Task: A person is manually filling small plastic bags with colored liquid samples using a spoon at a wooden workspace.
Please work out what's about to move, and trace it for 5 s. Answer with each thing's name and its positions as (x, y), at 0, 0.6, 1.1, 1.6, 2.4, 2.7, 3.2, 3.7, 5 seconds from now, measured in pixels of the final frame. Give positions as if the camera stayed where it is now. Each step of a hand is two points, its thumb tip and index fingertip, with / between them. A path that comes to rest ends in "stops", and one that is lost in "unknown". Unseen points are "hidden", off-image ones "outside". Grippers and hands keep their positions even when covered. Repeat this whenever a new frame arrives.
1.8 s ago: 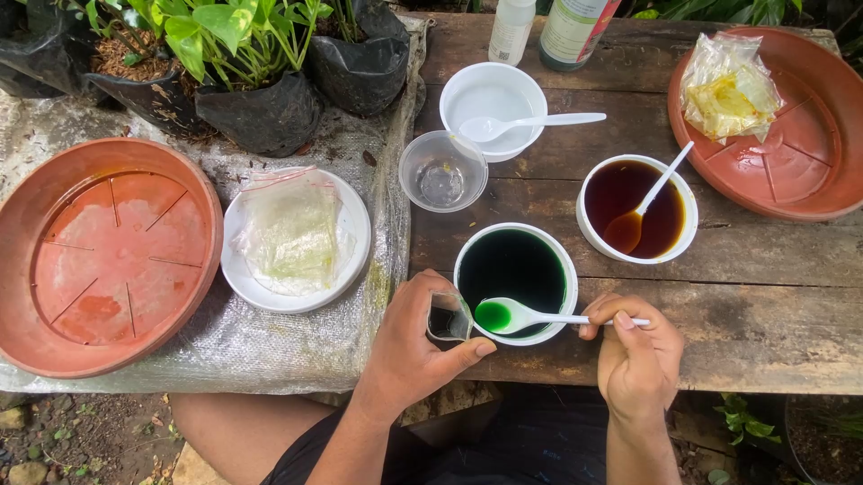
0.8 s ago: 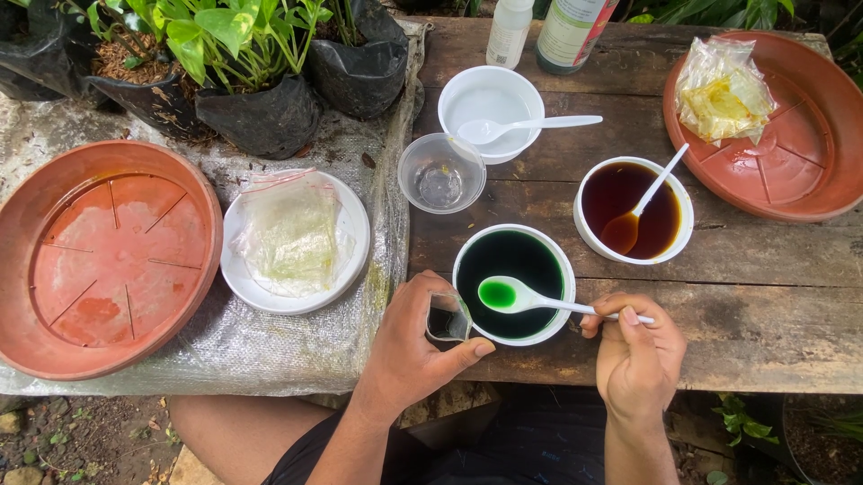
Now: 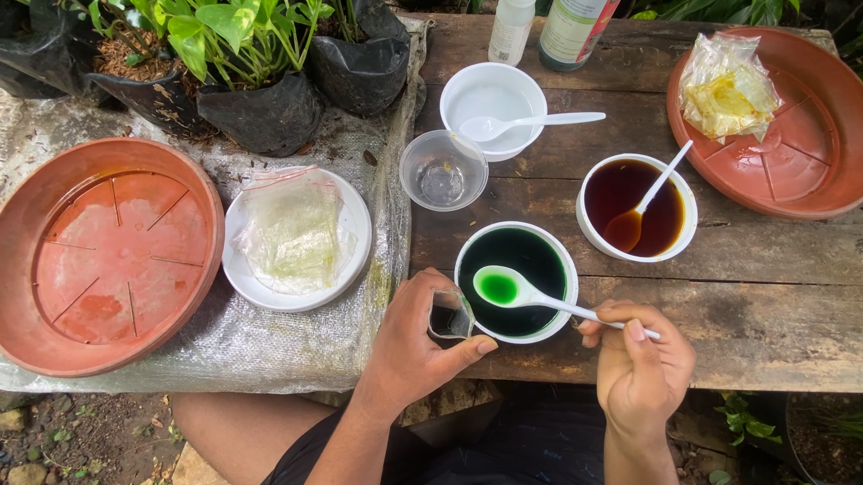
white plastic spoon stained green: (553, 303) (539, 325) (516, 356) (565, 282) (560, 284) (558, 287) (555, 297) (555, 311) (568, 308)
right hand: (630, 323)/(603, 315) (624, 377)/(592, 356) (588, 414)/(552, 402) (635, 308)/(608, 305) (631, 303)/(602, 302) (631, 304)/(600, 307) (628, 309)/(595, 317) (627, 311)/(596, 322) (656, 337)/(622, 337)

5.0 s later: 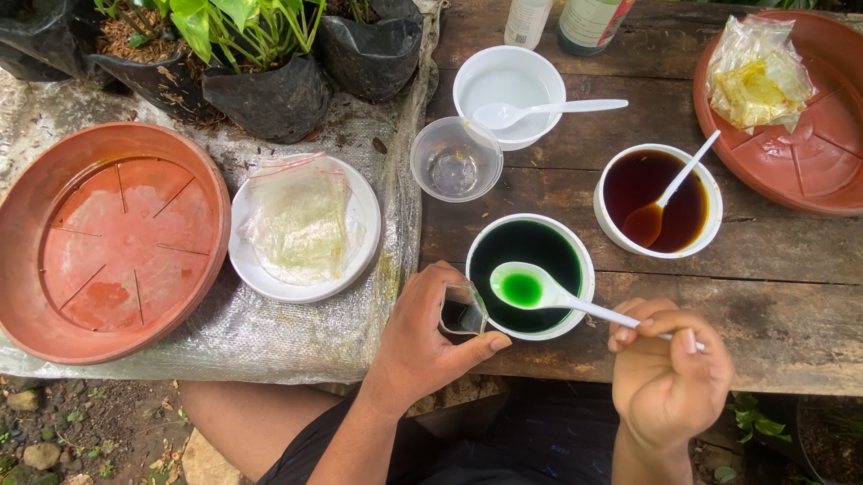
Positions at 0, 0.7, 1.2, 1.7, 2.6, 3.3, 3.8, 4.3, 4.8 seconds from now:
white plastic spoon stained green: (584, 306) (546, 337) (548, 345) (586, 276) (574, 286) (572, 312) (573, 311) (581, 300) (544, 347)
right hand: (678, 338)/(642, 337) (637, 394)/(593, 382) (649, 400)/(597, 396) (667, 307)/(627, 301) (654, 308)/(615, 310) (653, 314)/(611, 325) (658, 317)/(619, 326) (674, 324)/(630, 323) (642, 396)/(582, 372)

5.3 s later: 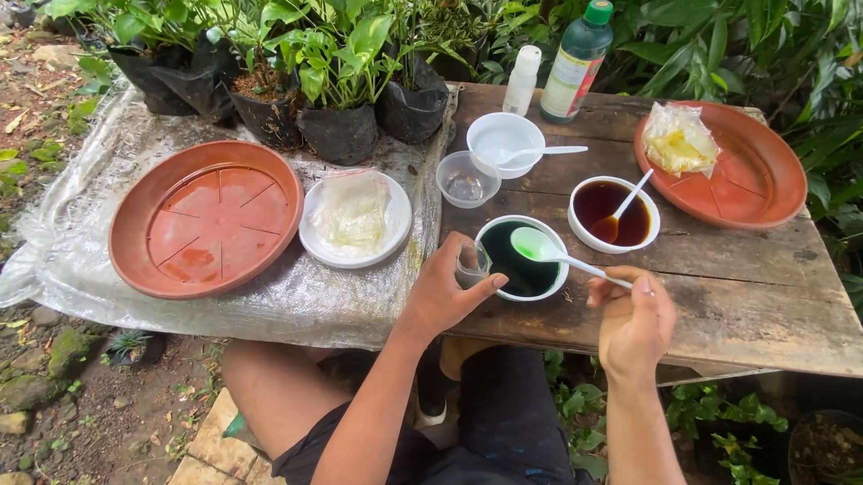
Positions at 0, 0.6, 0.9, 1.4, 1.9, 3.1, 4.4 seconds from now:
white plastic spoon stained green: (573, 261) (572, 255) (576, 258) (575, 257) (575, 252) (558, 257) (547, 212)
left hand: (503, 278)/(474, 263) (509, 268)/(474, 255) (506, 264)/(474, 254) (506, 271)/(472, 261) (508, 271)/(472, 259) (501, 268)/(464, 256) (499, 258)/(464, 244)
right hand: (642, 281)/(609, 274) (623, 260)/(604, 259) (625, 261)/(603, 262) (628, 263)/(607, 261) (628, 258)/(607, 256) (606, 261)/(585, 260) (579, 184)/(557, 201)

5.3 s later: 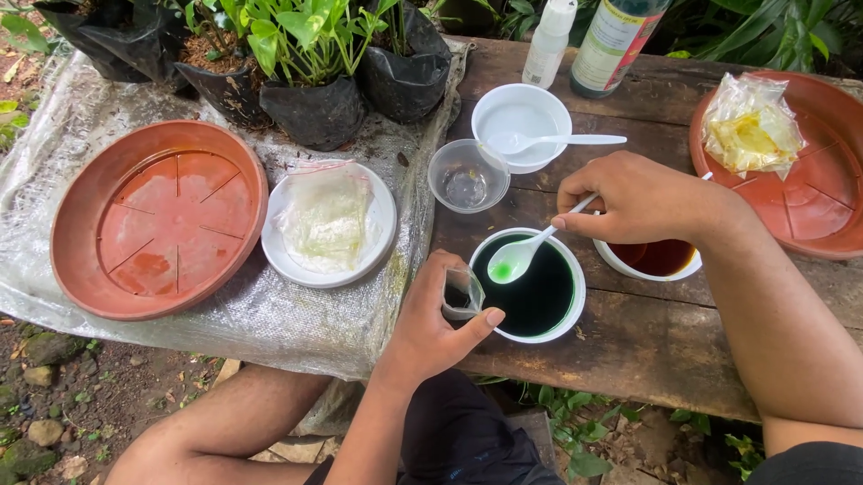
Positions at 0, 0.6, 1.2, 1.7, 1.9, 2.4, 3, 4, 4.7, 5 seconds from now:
white plastic spoon stained green: (541, 237) (537, 245) (538, 248) (545, 241) (547, 235) (553, 229) (539, 241) (572, 227) (555, 247) (550, 246)
left hand: (499, 310)/(469, 279) (500, 316)/(468, 284) (500, 317)/(467, 284) (499, 316)/(465, 286) (500, 317)/(467, 285) (501, 318)/(467, 286) (499, 315)/(469, 289) (499, 316)/(464, 299) (499, 316)/(464, 296) (501, 316)/(466, 291)
right hand: (553, 221)/(569, 231) (548, 228)/(564, 237) (548, 233)/(567, 244) (556, 222)/(572, 236) (562, 221)/(574, 232) (568, 219)/(579, 229) (568, 234)/(575, 233) (619, 215)/(612, 210) (580, 234)/(595, 241) (569, 238)/(598, 234)

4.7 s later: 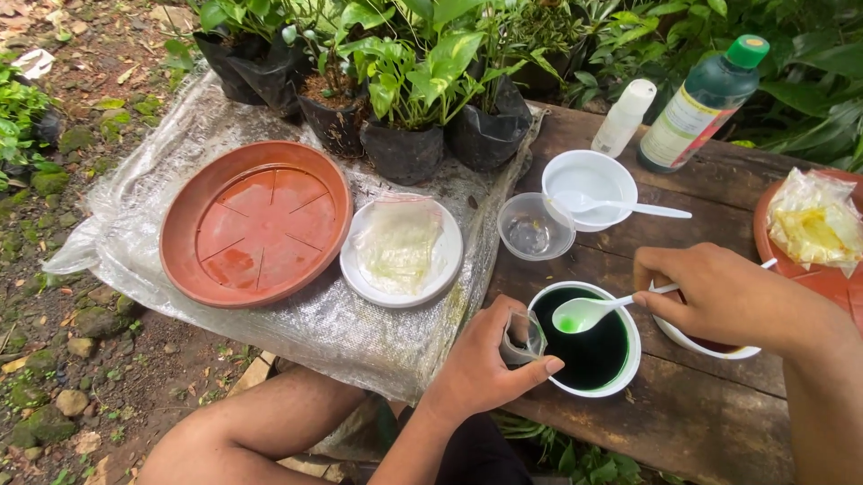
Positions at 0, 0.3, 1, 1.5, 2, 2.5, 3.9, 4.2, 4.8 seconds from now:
white plastic spoon stained green: (612, 304) (608, 303) (603, 300) (604, 304) (611, 289) (573, 308) (613, 300) (606, 304) (604, 308)
right hand: (639, 296)/(654, 306) (628, 298)/(658, 300) (621, 298)/(647, 297) (620, 301)/(650, 301) (633, 292)/(663, 302) (606, 317)/(608, 302) (628, 297)/(657, 300) (622, 303)/(650, 305) (618, 306)/(644, 305)

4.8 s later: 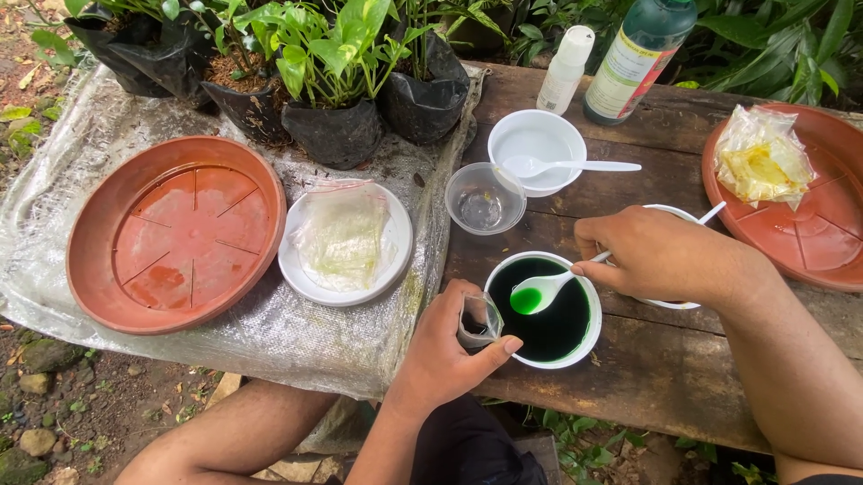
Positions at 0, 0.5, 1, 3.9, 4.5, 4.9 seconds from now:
white plastic spoon stained green: (562, 278) (570, 261) (535, 282) (560, 303) stops
right hand: (577, 273)/(602, 268) (588, 258)/(616, 258) (561, 283)/(573, 272) (789, 57)/(777, 31) (711, 304)/(696, 259) (676, 294)/(672, 262)

